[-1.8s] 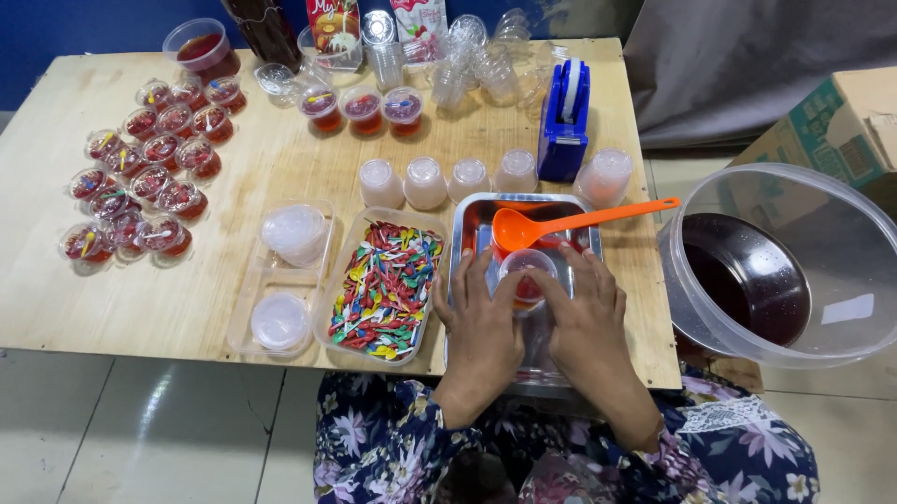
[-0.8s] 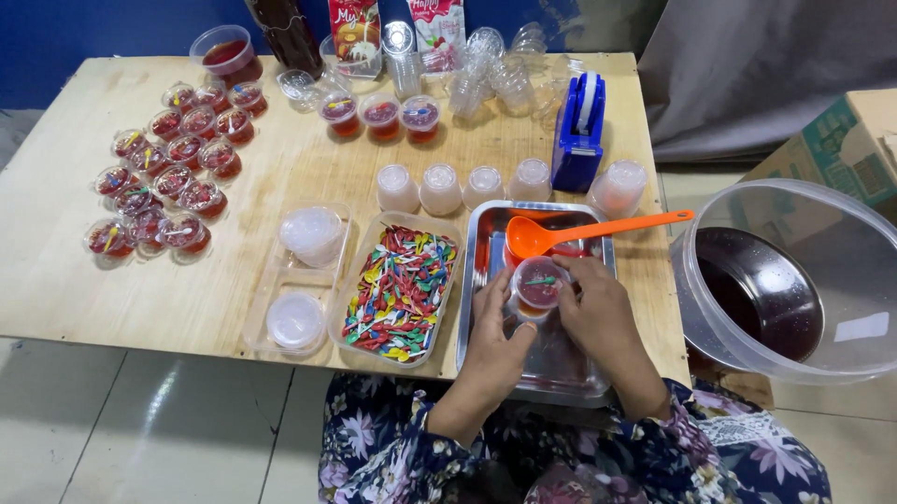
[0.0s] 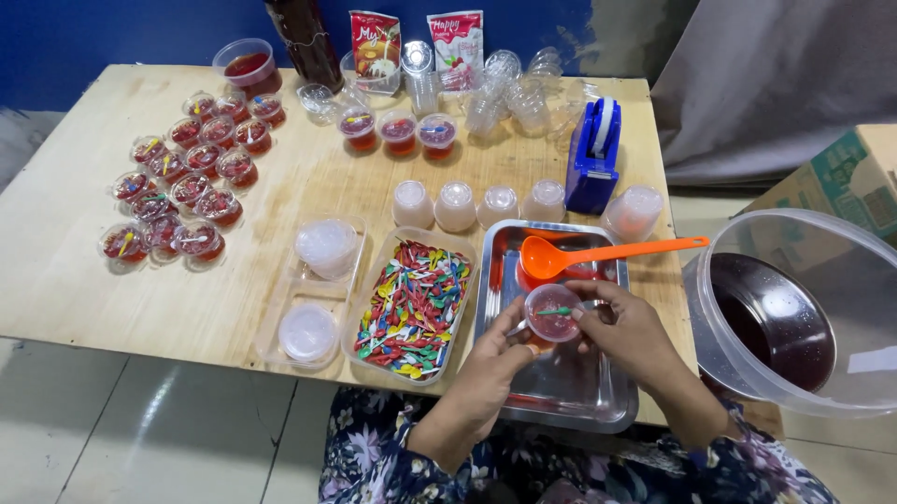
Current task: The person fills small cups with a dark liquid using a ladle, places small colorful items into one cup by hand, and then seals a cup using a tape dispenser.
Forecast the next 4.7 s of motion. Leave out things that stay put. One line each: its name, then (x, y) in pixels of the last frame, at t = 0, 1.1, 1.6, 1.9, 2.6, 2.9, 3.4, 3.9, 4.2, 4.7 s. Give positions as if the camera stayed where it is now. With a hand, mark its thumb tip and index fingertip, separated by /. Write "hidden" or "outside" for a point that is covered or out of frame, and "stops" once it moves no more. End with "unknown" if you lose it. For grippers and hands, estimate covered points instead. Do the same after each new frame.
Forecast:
lidded cup of red liquid with green spoon: (552, 315) (339, 131) (336, 162) stops
left hand: (539, 345)/(528, 296) (320, 127)/(321, 118) (327, 149)/(328, 154) (327, 150)/(326, 156) (353, 153)/(338, 133) (455, 162)/(450, 144) (522, 177)/(513, 174) (623, 179)/(627, 191) (642, 166)/(626, 180) (660, 160)/(634, 167)
right hand: (571, 312)/(564, 287) (361, 124)/(347, 107) (356, 164)/(341, 154) (357, 165)/(342, 155) (390, 151)/(379, 136) (500, 153)/(486, 139) (548, 180)/(532, 166) (666, 199)/(643, 175) (670, 201)/(646, 172) (668, 191)/(651, 170)

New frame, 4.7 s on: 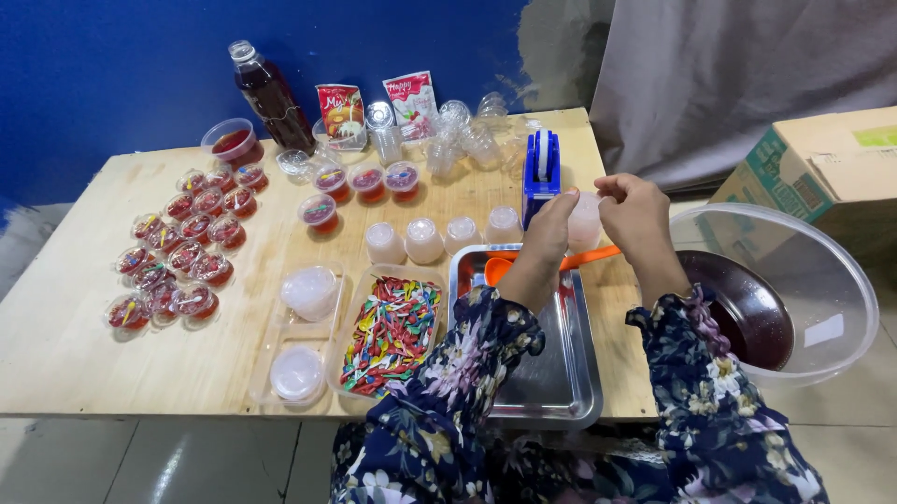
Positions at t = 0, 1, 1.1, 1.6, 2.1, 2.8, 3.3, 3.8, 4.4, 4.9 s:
small clear plastic cup: (586, 213) (588, 220) (587, 220) (588, 224) (583, 227) (514, 326) (521, 337) (519, 332) (529, 324) (537, 328)
orange plastic ladle: (570, 260) (570, 260) (570, 260) (570, 260) (570, 260) (570, 260) (570, 260) (556, 277) (798, 266) (738, 276)
left hand: (582, 180)/(572, 188) (587, 203)/(568, 198) (592, 204)/(570, 196) (590, 201)/(570, 193) (581, 205)/(568, 193) (508, 335)/(511, 333) (525, 368)/(525, 359) (532, 361)/(528, 359) (538, 349)/(528, 344) (543, 353)/(529, 352)
right hand: (612, 205)/(595, 188) (599, 203)/(596, 195) (599, 203)/(595, 195) (599, 203)/(595, 197) (600, 202)/(597, 192) (587, 310)/(587, 297) (602, 288)/(611, 253) (588, 278)/(595, 264) (839, 273)/(847, 274) (760, 281)/(754, 271)

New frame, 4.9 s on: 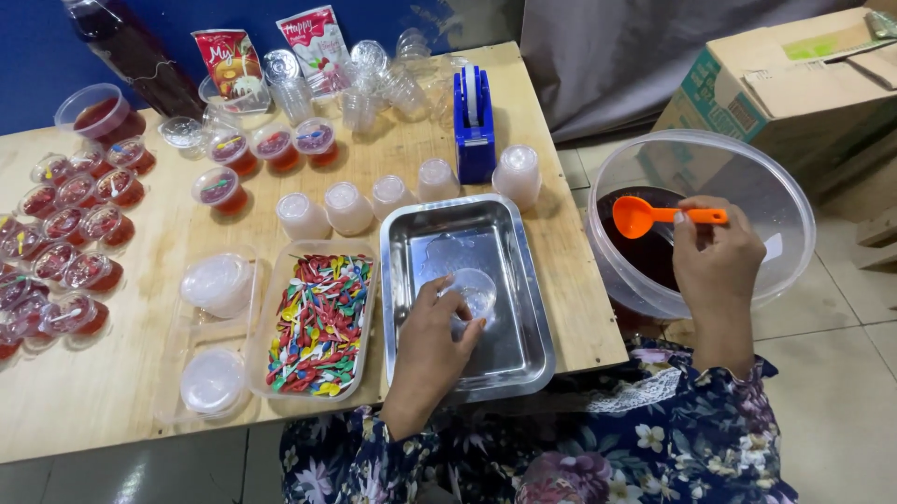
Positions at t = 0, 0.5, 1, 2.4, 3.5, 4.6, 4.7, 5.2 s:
orange plastic ladle: (666, 216) (659, 234) (652, 220) (666, 219) (669, 235) (654, 243) (645, 242) (657, 223)
right hand: (686, 218)/(681, 209) (674, 225)/(666, 230) (668, 226)/(662, 212) (675, 224)/(665, 218) (680, 233)/(667, 234) (673, 233)/(656, 239) (663, 228)/(653, 241) (678, 225)/(665, 219)

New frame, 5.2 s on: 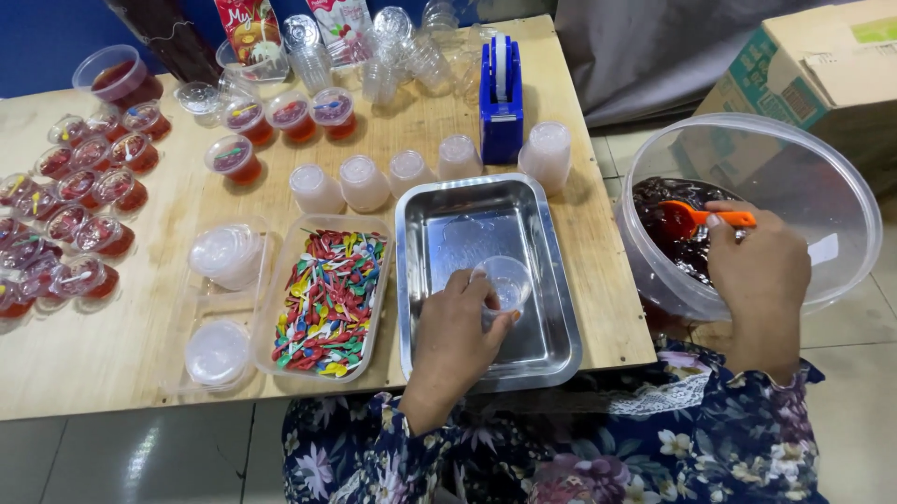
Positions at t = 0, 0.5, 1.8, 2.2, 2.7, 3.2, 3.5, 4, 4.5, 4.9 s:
small clear plastic cup: (500, 286) (488, 272) (435, 247) (433, 254) (436, 243) (426, 219) (429, 224) stops
orange plastic ladle: (699, 217) (676, 229) (696, 225) (689, 233) (694, 225) (693, 232) (696, 221) (700, 230) (731, 213) (750, 202)
left hand: (514, 311)/(494, 308) (502, 305)/(479, 299) (452, 278)/(433, 270) (455, 281)/(405, 220) (456, 269)/(417, 211) (445, 246)/(397, 186) (448, 250)/(410, 194) stops
right hand: (720, 222)/(705, 214) (702, 222)/(687, 223) (719, 218)/(702, 225) (705, 219)/(692, 232) (714, 216)/(700, 223) (716, 216)/(701, 234) (720, 215)/(705, 219) (725, 216)/(709, 231) (789, 203)/(771, 203) (827, 207)/(800, 208)

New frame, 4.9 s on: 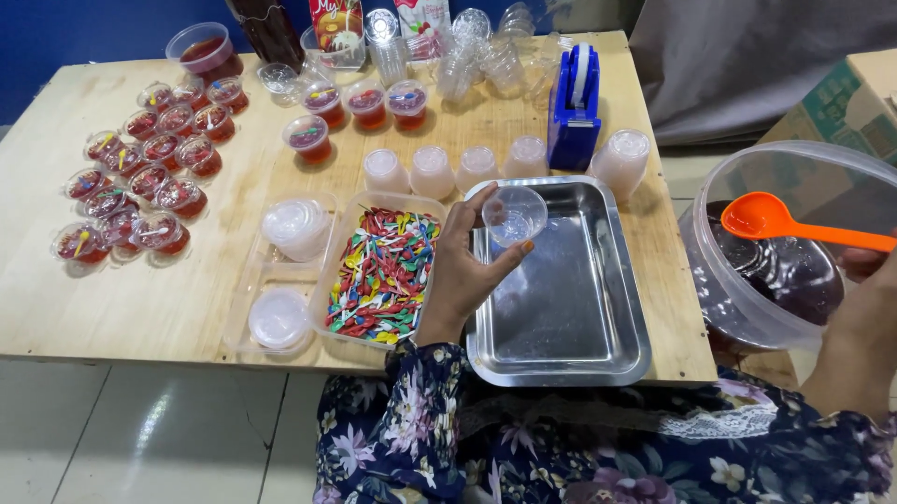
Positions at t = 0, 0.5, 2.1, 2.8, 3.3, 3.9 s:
orange plastic ladle: (821, 232) (831, 197) (824, 233) (824, 240) (785, 204) (625, 242)
right hand: outside/(875, 243) outside/(853, 236) (859, 233)/(842, 228) (883, 235)/(835, 245) (884, 231)/(858, 204) (655, 269)/(655, 253)

